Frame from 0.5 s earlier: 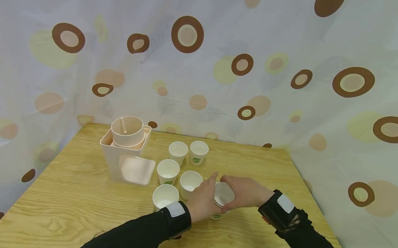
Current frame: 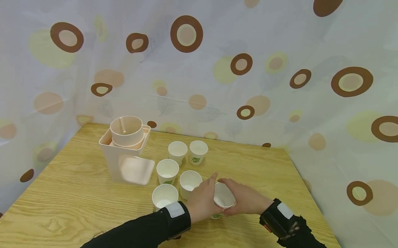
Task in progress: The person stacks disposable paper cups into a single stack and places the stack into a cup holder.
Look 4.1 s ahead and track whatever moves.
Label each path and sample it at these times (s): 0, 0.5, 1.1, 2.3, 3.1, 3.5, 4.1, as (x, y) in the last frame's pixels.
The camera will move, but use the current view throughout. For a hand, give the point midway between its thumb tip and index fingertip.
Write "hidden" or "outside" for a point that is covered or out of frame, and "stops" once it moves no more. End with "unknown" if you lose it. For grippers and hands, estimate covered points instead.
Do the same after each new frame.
white paper cup with green print: (190, 184) (190, 184) (196, 186) (209, 164) (228, 181) (226, 187) (225, 191)
left hand: (225, 189) (216, 185) (201, 181) (214, 155) (232, 170) (232, 178) (229, 184)

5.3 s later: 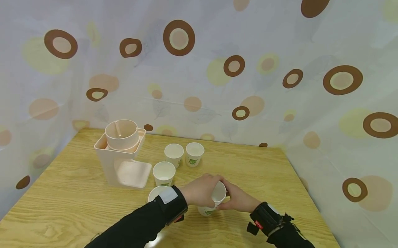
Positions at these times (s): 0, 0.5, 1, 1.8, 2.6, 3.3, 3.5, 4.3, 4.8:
white paper cup with green print: (156, 195) (156, 195) (156, 195) (165, 206) (183, 177) (210, 180) (213, 182) (215, 186) (213, 188)
left hand: (223, 190) (191, 186) (178, 198) (180, 199) (195, 169) (216, 171) (217, 173) (218, 181) (217, 186)
right hand: (217, 188) (216, 191) (216, 191) (216, 191) (214, 190) (209, 188) stops

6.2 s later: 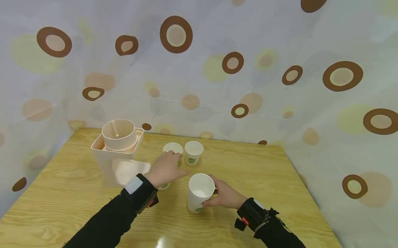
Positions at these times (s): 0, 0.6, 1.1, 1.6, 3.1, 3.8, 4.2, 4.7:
stack of white paper cups: (199, 196) (193, 191) (192, 192) (192, 192) (192, 197) (191, 198) (191, 198) (192, 193)
white paper cup with green print: (201, 188) (195, 183) (194, 184) (194, 184) hidden hidden hidden hidden
white paper cup with green print: (164, 181) (165, 174) (166, 172) (178, 158) (198, 175) (198, 180) (197, 181) (195, 181)
left hand: (191, 164) (172, 172) (172, 168) (184, 154) (201, 171) (202, 179) (202, 179) (196, 162)

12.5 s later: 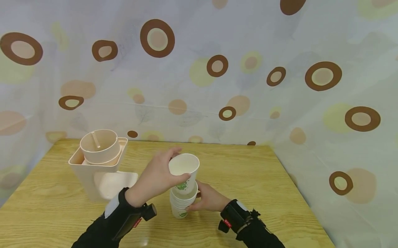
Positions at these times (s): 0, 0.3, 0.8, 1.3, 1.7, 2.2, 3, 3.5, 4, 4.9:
white paper cup with green print: (184, 173) (184, 178) (185, 181) (185, 182) (187, 185) (187, 185) (187, 187) stops
left hand: (191, 160) (191, 167) (191, 170) (192, 174) (193, 178) (193, 180) (192, 182) stops

